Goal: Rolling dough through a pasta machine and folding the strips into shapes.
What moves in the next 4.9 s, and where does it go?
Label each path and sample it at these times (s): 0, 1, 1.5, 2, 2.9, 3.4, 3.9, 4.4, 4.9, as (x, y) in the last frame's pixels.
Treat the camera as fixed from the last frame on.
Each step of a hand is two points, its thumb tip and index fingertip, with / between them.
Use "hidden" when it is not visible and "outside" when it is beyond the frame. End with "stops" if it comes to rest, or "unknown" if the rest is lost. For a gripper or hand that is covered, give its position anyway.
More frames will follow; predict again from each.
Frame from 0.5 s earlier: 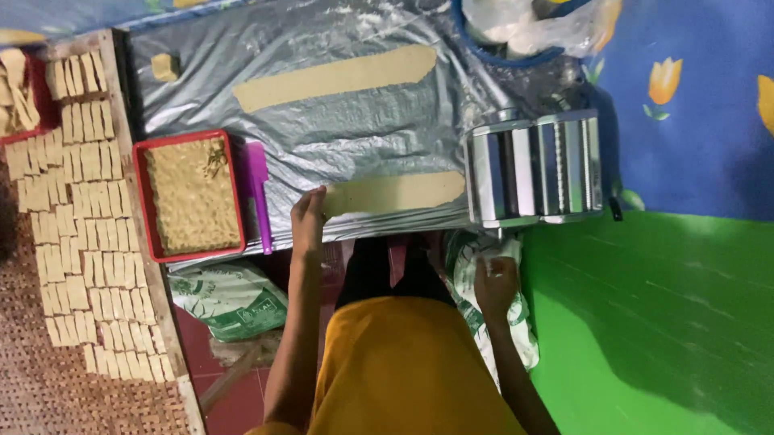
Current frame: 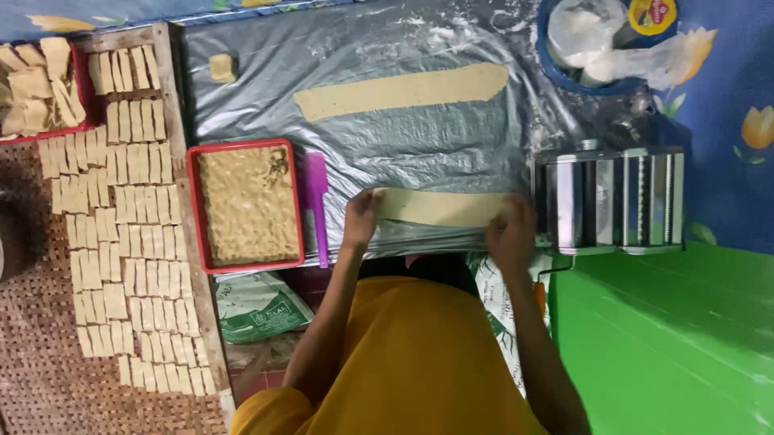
shorter flat dough strip: (443, 208) (434, 212) (438, 214) (432, 211) (409, 140) (404, 134) (405, 129) (406, 139) (409, 142)
left hand: (382, 189)/(386, 191) (374, 207)/(378, 204) (371, 207)/(378, 204) (372, 193)/(368, 185) (334, 138)/(333, 136) (335, 139)/(324, 132) (329, 135)/(324, 122) (331, 147)/(325, 135) (326, 147)/(320, 135)
right hand: (499, 216)/(506, 198) (501, 201)/(505, 212) (499, 208)/(502, 208) (481, 180)/(485, 175) (473, 123)/(479, 118) (469, 115)/(483, 112) (479, 107)/(485, 105) (484, 116)/(491, 112) (489, 119)/(493, 116)

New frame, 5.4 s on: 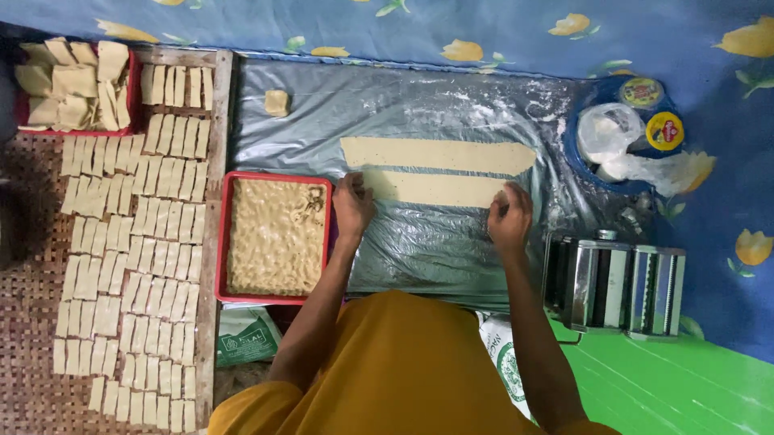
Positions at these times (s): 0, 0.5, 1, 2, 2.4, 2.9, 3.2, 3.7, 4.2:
small square dough lump: (277, 103) (277, 103) (277, 103) (257, 82) (353, 145) (403, 229) (416, 256) (436, 257) (429, 220)
left hand: (369, 191)/(361, 175) (404, 202)/(379, 172) (371, 173)/(364, 160) (271, 82)/(238, 72) (349, 141)/(358, 138) (414, 216)/(422, 211) (418, 240)/(427, 227) (408, 240)/(427, 232) (418, 216)/(419, 194)
right hand: (499, 197)/(504, 184) (473, 200)/(497, 179) (479, 210)/(487, 192) (461, 219)/(465, 206) (416, 195)/(427, 170) (396, 240)/(399, 198) (401, 263)/(402, 232) (418, 265)/(424, 242) (426, 225)/(423, 205)

